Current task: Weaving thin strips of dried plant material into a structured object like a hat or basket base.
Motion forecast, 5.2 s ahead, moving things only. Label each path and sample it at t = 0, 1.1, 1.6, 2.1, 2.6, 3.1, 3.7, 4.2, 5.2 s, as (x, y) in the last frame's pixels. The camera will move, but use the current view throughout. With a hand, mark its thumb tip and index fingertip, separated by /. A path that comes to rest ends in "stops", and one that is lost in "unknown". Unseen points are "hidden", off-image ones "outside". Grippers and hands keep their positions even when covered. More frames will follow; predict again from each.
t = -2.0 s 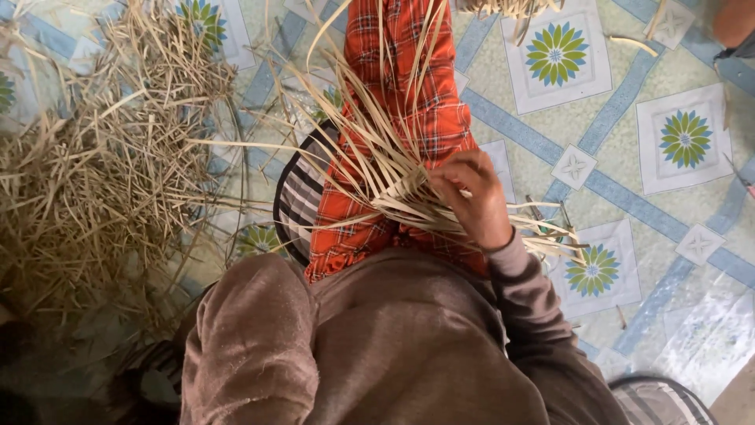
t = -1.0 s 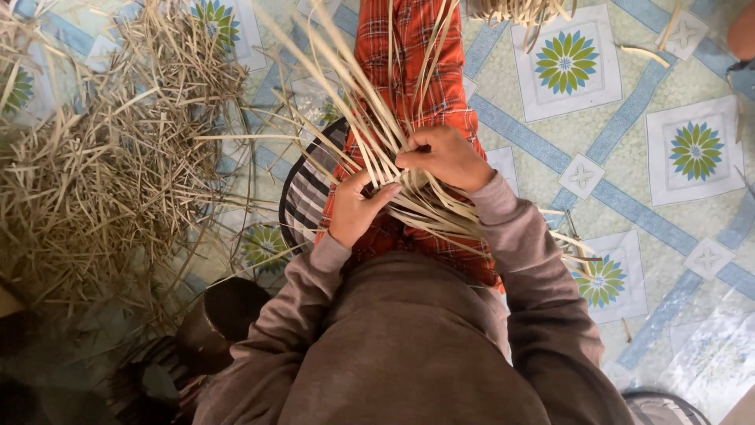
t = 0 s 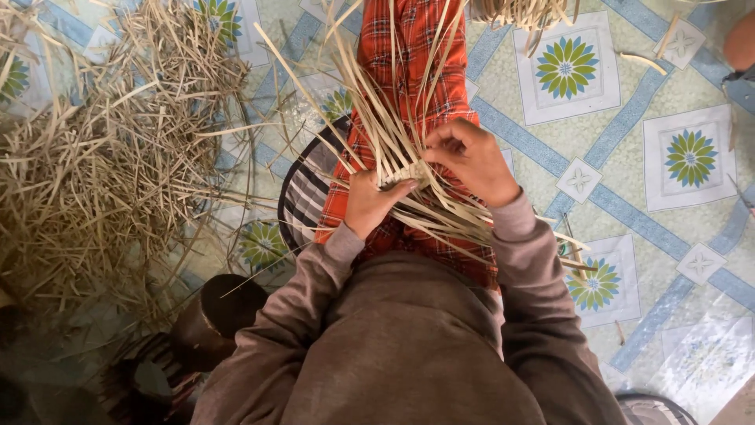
partly woven straw piece with loose strips: (405, 175) (411, 173) (400, 172) (412, 166) (418, 181) (390, 202) (407, 210) (411, 205) (405, 200)
left hand: (419, 177)/(384, 200) (398, 157)/(381, 185) (405, 104)/(382, 136) (419, 219)/(456, 213) (433, 228)/(436, 230) (414, 253)/(434, 245) (390, 209)/(387, 203) (388, 199)/(385, 204) (395, 196)/(393, 196)
right hand: (420, 158)/(425, 143) (430, 203)/(446, 145) (423, 221)/(441, 168) (427, 226)/(429, 196) (471, 237)/(468, 212) (426, 229)/(397, 219) (400, 287)/(382, 262) (399, 278)/(386, 258) (423, 210)/(415, 204)

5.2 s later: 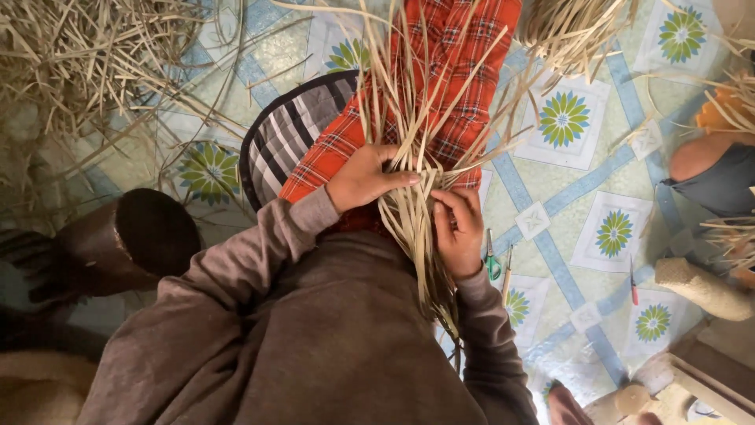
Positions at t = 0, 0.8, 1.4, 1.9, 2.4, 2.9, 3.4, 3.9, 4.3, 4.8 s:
partly woven straw piece with loose strips: (425, 185) (424, 190) (428, 187) (424, 177) (420, 172) (445, 171) stops
left hand: (421, 178)/(413, 177) (417, 194)/(415, 190) (422, 175)/(431, 170) (420, 158)/(431, 159) (424, 152)/(429, 152) (452, 149)/(460, 151) (453, 154)/(460, 156) (456, 159)/(457, 153) (451, 135)/(458, 137) (444, 150)/(460, 131)
right hand: (437, 202)/(432, 193) (426, 205)/(429, 210) (424, 207)/(417, 201) (425, 222)/(398, 208) (412, 216)/(389, 201) (415, 218)/(398, 197) (410, 221)/(401, 190) (412, 220)/(402, 189) (412, 219)/(403, 190) (418, 225)/(406, 195)

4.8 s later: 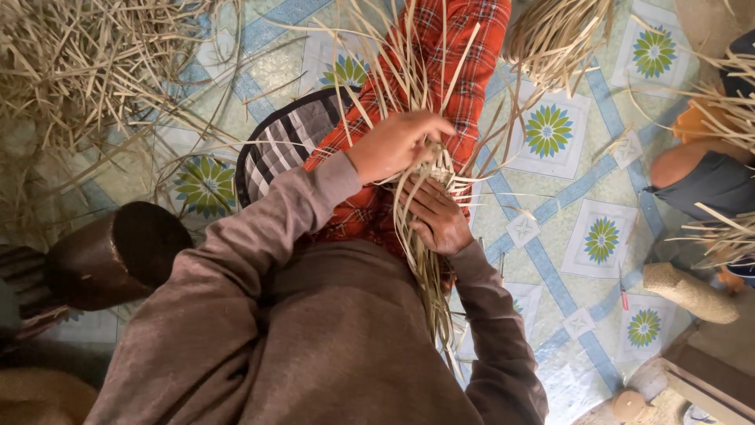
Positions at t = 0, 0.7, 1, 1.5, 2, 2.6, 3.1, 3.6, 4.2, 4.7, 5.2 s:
left hand: (433, 152)/(448, 132) (427, 164)/(406, 160) (432, 160)/(410, 165) (422, 131)/(418, 142) (407, 176)/(412, 148) (406, 164)/(420, 159) (416, 165)/(422, 163) (419, 159)/(419, 156) (417, 139)/(426, 139) (410, 184)/(415, 182) (417, 165)/(420, 162)
right hand: (411, 224)/(399, 196) (408, 237)/(398, 206) (406, 243)/(397, 210) (407, 239)/(401, 208) (425, 235)/(424, 200) (431, 221)/(425, 184) (407, 246)/(406, 202) (403, 234)/(405, 201) (398, 232)/(401, 196) (432, 219)/(428, 199) (438, 204)/(433, 197)

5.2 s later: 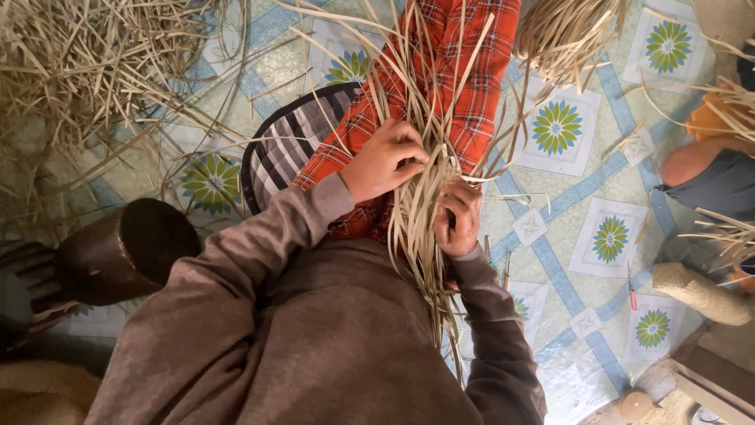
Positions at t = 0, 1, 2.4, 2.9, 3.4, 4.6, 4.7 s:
partly woven straw piece with loose strips: (439, 177) (437, 176) (436, 170) (435, 171) (435, 171) (424, 182) (425, 182)
left hand: (423, 163)/(425, 161) (429, 152)/(434, 151) (438, 141)/(440, 137) (434, 164)/(427, 152) (445, 144)/(436, 142) (403, 209)/(431, 212) (396, 179)/(415, 165)
right hand: (443, 203)/(438, 196) (420, 213)/(406, 196) (419, 217)/(411, 199) (415, 215)/(410, 198) (417, 214)/(411, 197) (431, 223)/(409, 202) (425, 233)/(408, 211)

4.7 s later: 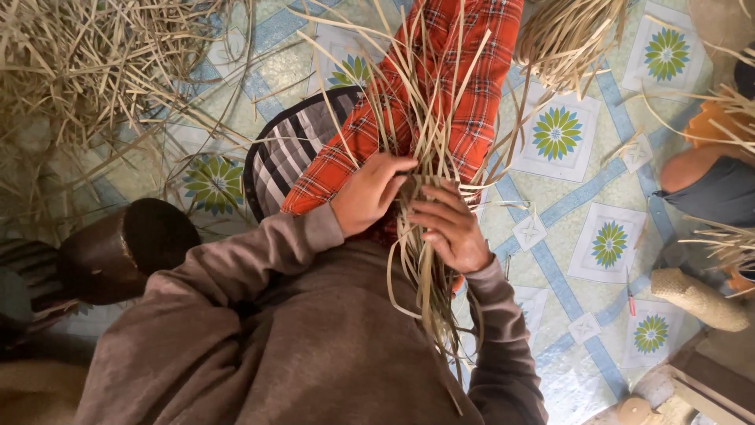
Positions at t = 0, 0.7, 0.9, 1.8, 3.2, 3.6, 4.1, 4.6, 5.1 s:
partly woven straw piece with loose strips: (427, 187) (437, 195) (435, 199) (431, 195) (431, 198) (426, 195) (426, 197) (425, 197) (429, 208)
left hand: (398, 184)/(417, 170) (411, 180)/(408, 146) (410, 189)/(412, 180) (411, 171)/(404, 183) (427, 176)/(417, 186) (446, 174)/(431, 186) (450, 176)/(444, 179) (444, 170)/(434, 178) (436, 187)/(427, 193)
right hand: (427, 237)/(409, 215) (468, 333)/(460, 303) (451, 286)/(449, 281) (418, 215)/(423, 218) (444, 213)/(449, 215) (432, 204)/(440, 206) (430, 205)/(436, 222) (443, 218)/(443, 226) (446, 213)/(455, 202)

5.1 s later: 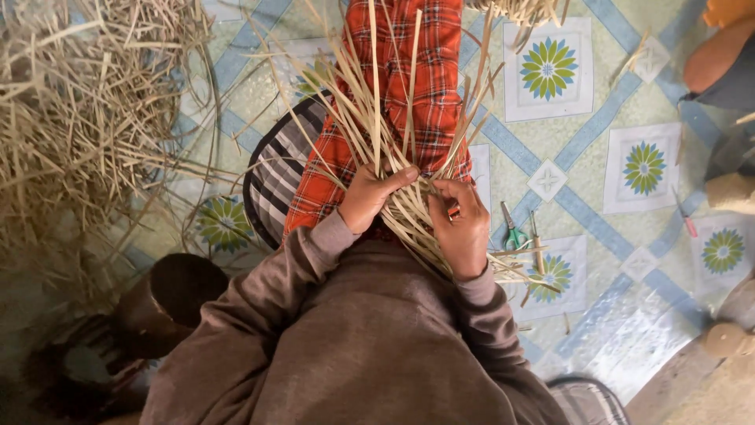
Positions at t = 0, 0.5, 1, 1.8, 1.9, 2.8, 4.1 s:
partly woven straw piece with loose strips: (413, 195) (416, 196) (428, 194) (425, 196) (423, 196) (416, 200) (412, 144)
left hand: (413, 172)/(408, 179) (400, 153)/(394, 147) (391, 159)/(391, 158) (406, 169)/(391, 180) (404, 167)/(390, 177) (418, 168)/(386, 194) (386, 142)/(378, 131)
right hand: (433, 195)/(436, 183) (418, 208)/(418, 203) (424, 211)/(418, 196) (415, 217)/(411, 198) (410, 223)/(409, 200) (401, 229)/(398, 215) (439, 176)/(462, 140)

